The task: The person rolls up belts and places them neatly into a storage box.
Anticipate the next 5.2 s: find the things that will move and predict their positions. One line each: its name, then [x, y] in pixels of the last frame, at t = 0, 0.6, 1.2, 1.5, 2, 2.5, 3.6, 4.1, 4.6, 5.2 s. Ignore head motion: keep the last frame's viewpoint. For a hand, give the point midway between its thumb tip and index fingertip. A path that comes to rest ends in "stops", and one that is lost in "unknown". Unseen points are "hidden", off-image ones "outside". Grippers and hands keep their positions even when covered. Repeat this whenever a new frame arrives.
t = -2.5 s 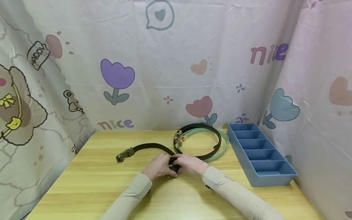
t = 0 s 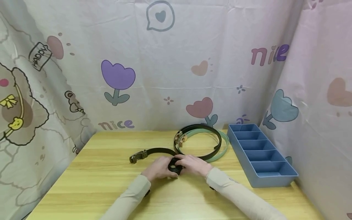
left hand: [173, 172] [172, 170] [171, 168] [172, 168] [169, 170] [170, 171] [169, 172] [170, 172] [169, 170] [164, 156]

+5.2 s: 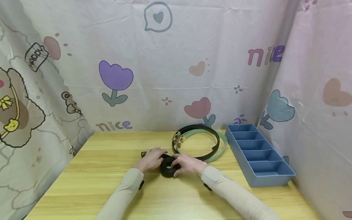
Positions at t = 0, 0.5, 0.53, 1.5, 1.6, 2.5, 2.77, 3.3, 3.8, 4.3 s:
black belt with dark metal buckle: [169, 166] [169, 165] [169, 166] [169, 166] [168, 166] [170, 163] [174, 158] [184, 155] [202, 145] [222, 137]
left hand: [162, 157] [158, 161] [158, 161] [161, 174] [161, 174] [164, 169] [168, 164] [178, 160] [194, 148] [206, 156]
right hand: [168, 174] [167, 173] [167, 173] [167, 173] [167, 173] [164, 165] [168, 158] [178, 156] [197, 145] [217, 136]

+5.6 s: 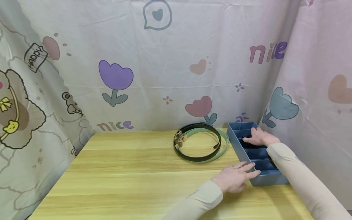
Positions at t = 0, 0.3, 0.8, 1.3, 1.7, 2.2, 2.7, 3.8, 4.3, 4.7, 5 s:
black belt with dark metal buckle: [250, 144] [251, 146] [250, 146] [251, 146] [253, 145] [249, 145] [259, 144] stops
black belt with gold buckle: [197, 142] [197, 142] [197, 142] [197, 142] [197, 142] [197, 142] [197, 142] [197, 142] [189, 142] [178, 143] [167, 151]
left hand: [252, 182] [252, 184] [253, 184] [252, 184] [251, 184] [229, 168] [195, 147] [175, 144] [166, 144] [158, 149] [149, 156]
right hand: [247, 136] [247, 139] [245, 144] [246, 146] [249, 141] [237, 140] [213, 140] [215, 142] [209, 140] [197, 140] [179, 140]

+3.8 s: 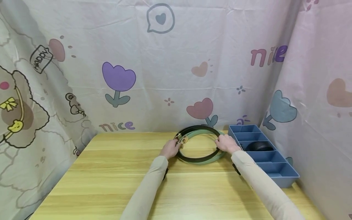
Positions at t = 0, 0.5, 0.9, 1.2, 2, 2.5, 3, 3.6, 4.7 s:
black belt with gold buckle: [198, 144] [190, 143] [179, 144] [169, 152] [156, 158] [153, 158] [149, 161] [150, 161] [149, 155]
left hand: [176, 145] [167, 146] [159, 150] [150, 157] [140, 154] [137, 146] [128, 156] [139, 155] [130, 165]
right hand: [216, 144] [210, 141] [198, 141] [180, 142] [170, 159] [160, 158] [161, 154] [166, 162] [167, 170]

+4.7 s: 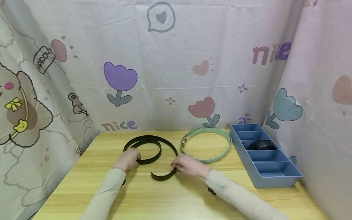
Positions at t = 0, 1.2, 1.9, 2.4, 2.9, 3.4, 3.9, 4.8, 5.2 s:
left hand: [132, 164] [150, 167] [162, 171] [165, 181] [167, 174] [168, 168] [167, 178] [171, 167] [170, 176]
right hand: [168, 169] [168, 178] [165, 180] [166, 177] [167, 177] [165, 177] [167, 177] [169, 174] [170, 175]

